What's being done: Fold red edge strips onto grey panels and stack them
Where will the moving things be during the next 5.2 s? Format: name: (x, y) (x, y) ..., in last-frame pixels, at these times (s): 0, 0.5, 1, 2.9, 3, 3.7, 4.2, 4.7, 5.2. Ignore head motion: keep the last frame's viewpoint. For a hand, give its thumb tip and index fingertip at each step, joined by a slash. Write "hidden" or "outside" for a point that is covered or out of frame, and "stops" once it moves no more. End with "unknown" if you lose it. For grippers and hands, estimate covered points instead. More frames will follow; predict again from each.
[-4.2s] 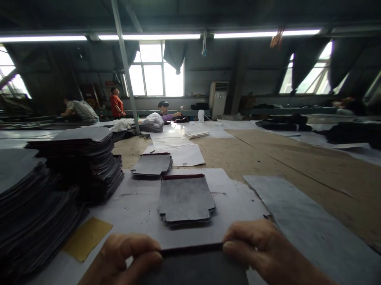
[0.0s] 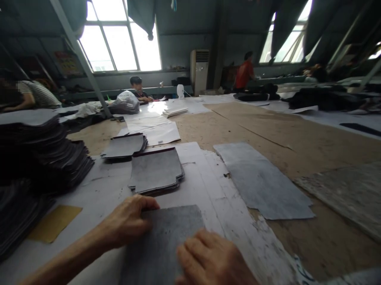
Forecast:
grey panel with red edge: (164, 245) (165, 250) (180, 243) (178, 241) (176, 235) (184, 211) (160, 253) (158, 251) (146, 248)
left hand: (149, 225)/(161, 220) (181, 213)/(189, 209) (182, 209)/(195, 211) (169, 217)/(184, 212) (171, 218)/(183, 212) (174, 206)/(176, 211) (157, 216)/(171, 217) (154, 220)/(166, 220) (140, 215)/(151, 219)
right hand: (182, 258)/(180, 255) (197, 251)/(187, 244) (216, 227)/(198, 215) (209, 221)/(192, 214) (207, 221)/(190, 213) unknown

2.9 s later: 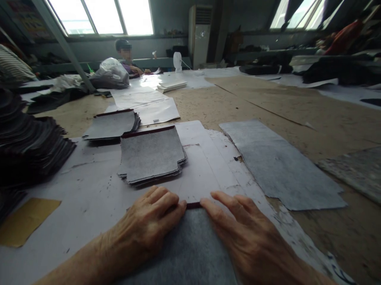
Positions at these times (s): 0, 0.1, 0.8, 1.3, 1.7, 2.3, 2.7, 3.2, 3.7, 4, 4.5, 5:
grey panel with red edge: (188, 249) (185, 242) (193, 204) (165, 261) (164, 259) (149, 257) (149, 257) (145, 256) (143, 258) (139, 260) (151, 250) (150, 248)
left hand: (173, 213)/(192, 205) (176, 214)/(191, 205) (179, 197)/(181, 204) (158, 211)/(175, 212) (153, 217)/(169, 215) (135, 210)/(149, 215) (131, 220)/(146, 221) (125, 215)/(136, 221) (124, 222)/(134, 226) (106, 218)/(125, 222) (129, 244)/(136, 240) (125, 246)/(132, 242)

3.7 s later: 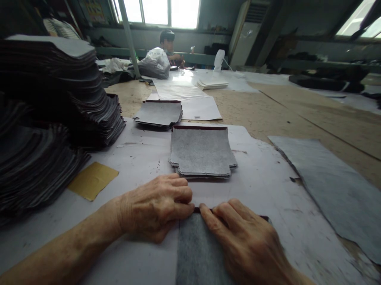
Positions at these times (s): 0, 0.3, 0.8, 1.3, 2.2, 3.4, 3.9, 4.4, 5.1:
grey panel with red edge: (208, 257) (209, 260) (216, 254) (210, 250) (206, 249) hidden hidden (201, 235) (263, 221)
left hand: (183, 213)/(191, 220) (173, 204)/(188, 214) (190, 237)/(193, 235) (188, 237)/(191, 235) (187, 236)/(193, 232) unknown
right hand: (220, 221)/(202, 210) (219, 219)/(200, 209) (228, 215)/(205, 196) (227, 215)/(200, 196) (226, 216)/(198, 198) unknown

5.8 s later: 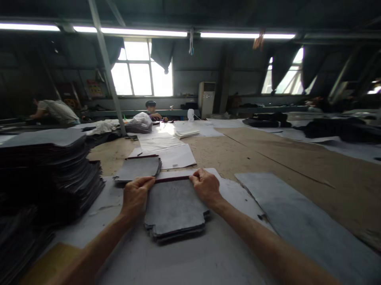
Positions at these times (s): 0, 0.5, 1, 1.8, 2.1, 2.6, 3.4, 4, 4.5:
grey panel with red edge: (176, 205) (183, 204) (175, 205) stops
grey panel with red edge: (295, 226) (295, 226) (288, 221) (282, 208) (291, 210) (288, 210) (281, 257) outside outside
right hand: (187, 174)/(189, 174) (189, 183)/(196, 174) outside/(329, 269) (338, 277)/(326, 263) (324, 256)/(333, 269) (316, 250)/(331, 262) unknown

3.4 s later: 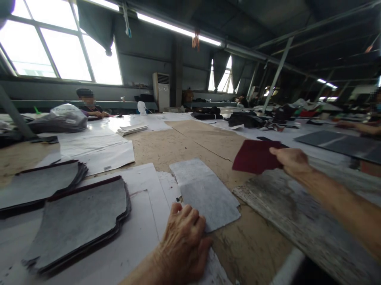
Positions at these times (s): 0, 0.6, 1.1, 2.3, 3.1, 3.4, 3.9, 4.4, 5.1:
grey panel with red edge: (187, 227) outside outside outside outside outside outside outside outside
left hand: (207, 240)/(205, 234) (147, 223)/(147, 241) outside/(113, 271) (125, 277)/(131, 267) (129, 276)/(152, 267) (133, 282)/(153, 267) (130, 280)/(152, 266) outside/(127, 275) outside

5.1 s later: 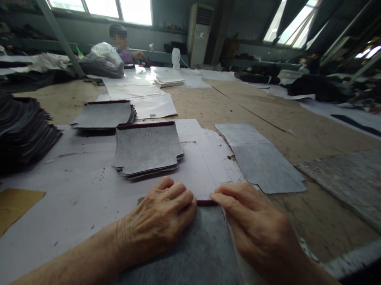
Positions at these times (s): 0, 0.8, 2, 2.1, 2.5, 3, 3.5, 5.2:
grey panel with red edge: (188, 249) (170, 249) (154, 242) (152, 241) (152, 238) (154, 238) (151, 237) (166, 220)
left hand: (193, 213)/(198, 209) (162, 209)/(176, 209) (139, 209)/(149, 216) (135, 207)/(148, 213) (128, 205)/(145, 210) (111, 238)/(135, 233) (107, 246)/(124, 244) (111, 219)/(126, 217)
right hand: (231, 203)/(211, 197) (209, 216)/(188, 203) (167, 213)/(158, 213) (165, 212)/(155, 210) (168, 210)/(147, 204) (170, 208)/(142, 199) (168, 207)/(138, 200) (202, 196)/(210, 214)

